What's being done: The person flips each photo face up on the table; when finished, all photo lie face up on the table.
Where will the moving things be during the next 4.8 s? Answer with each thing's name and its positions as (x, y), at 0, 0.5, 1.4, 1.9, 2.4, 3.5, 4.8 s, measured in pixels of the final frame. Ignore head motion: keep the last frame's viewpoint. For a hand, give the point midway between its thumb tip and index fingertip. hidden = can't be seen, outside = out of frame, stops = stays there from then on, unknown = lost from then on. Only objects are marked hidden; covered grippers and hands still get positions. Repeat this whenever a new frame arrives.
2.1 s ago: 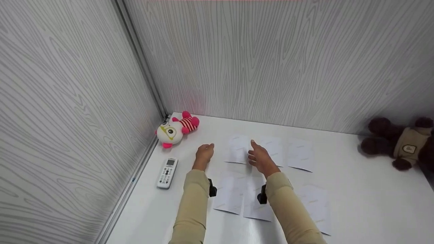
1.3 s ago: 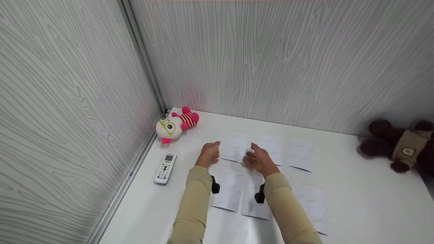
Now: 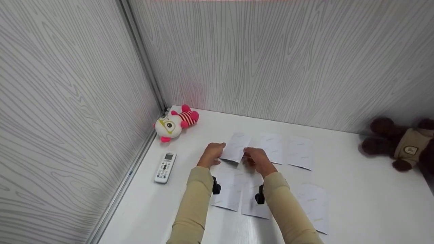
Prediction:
family group photo: (235, 148) (237, 147) (240, 133) (241, 129) (237, 130) (243, 136) (230, 145)
left hand: (222, 143) (223, 142) (230, 129) (235, 129) (231, 127) (228, 131) (213, 139)
right hand: (241, 148) (241, 147) (240, 132) (237, 131) (244, 129) (251, 130) (240, 143)

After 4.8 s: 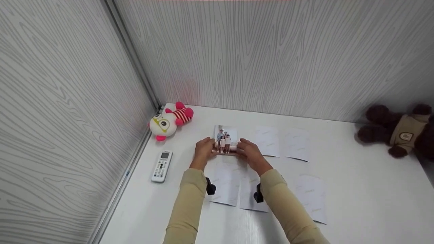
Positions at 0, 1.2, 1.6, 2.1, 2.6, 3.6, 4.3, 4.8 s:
left hand: (209, 135) (232, 124) (239, 127) (248, 133) (249, 137) (250, 136) (252, 134) (256, 136)
right hand: (236, 138) (276, 131) (281, 132) (279, 135) (280, 138) (277, 139) (279, 135) (278, 133)

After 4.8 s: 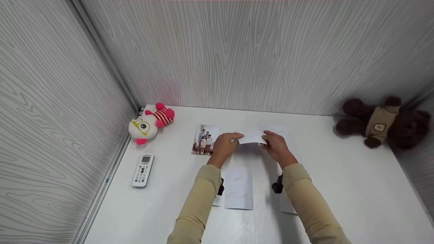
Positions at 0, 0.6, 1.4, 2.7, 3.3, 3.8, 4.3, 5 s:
family group photo: (252, 137) (249, 136) (252, 138) (252, 140) (252, 127) (253, 128) (251, 132) (245, 138)
left hand: (239, 134) (236, 125) (239, 127) (231, 130) (233, 125) (241, 128) (237, 129) (231, 136)
right hand: (260, 130) (262, 125) (260, 126) (264, 126) (266, 124) (263, 129) (259, 131) (253, 139)

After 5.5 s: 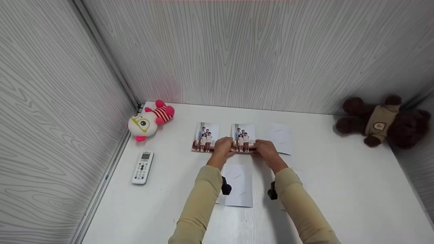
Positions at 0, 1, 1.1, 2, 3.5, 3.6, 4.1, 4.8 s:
left hand: (230, 136) (226, 130) (227, 128) (256, 125) (269, 134) (270, 137) (270, 136) (267, 136)
right hand: (252, 138) (252, 136) (254, 136) (292, 129) (293, 136) (293, 137) (292, 139) (290, 134)

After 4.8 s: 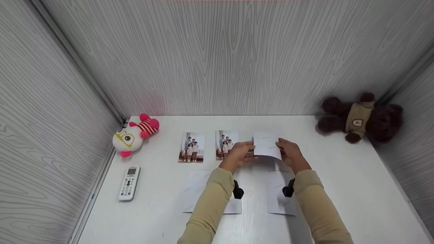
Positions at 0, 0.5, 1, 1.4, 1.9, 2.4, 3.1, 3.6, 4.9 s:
portrait photo of a man: (267, 146) (265, 143) (264, 141) (262, 140) (261, 143) (262, 145) (264, 137) (261, 143) (257, 138)
left hand: (251, 141) (252, 136) (252, 135) (249, 135) (248, 135) (250, 137) (251, 138) (244, 135) (244, 137)

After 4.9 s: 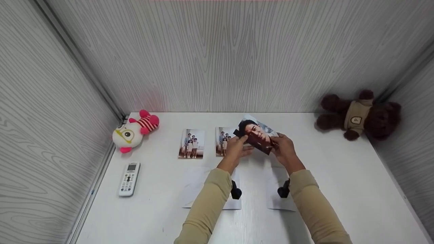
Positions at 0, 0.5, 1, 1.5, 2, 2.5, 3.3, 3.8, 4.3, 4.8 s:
portrait photo of a man: (257, 134) (253, 140) (259, 139) (264, 137) (263, 143) stops
photo with white back: (195, 187) (195, 187) (195, 187) (195, 187) (195, 187) (195, 187) (195, 187) (195, 187) (195, 187) (186, 191)
left hand: (244, 133) (240, 131) (246, 135) (251, 141) (250, 143) (248, 143) (223, 140) (185, 159) (175, 173) (172, 174)
right hand: (269, 131) (261, 134) (261, 135) (269, 134) (272, 142) (272, 141) (260, 139) (225, 157) (209, 169) (206, 168)

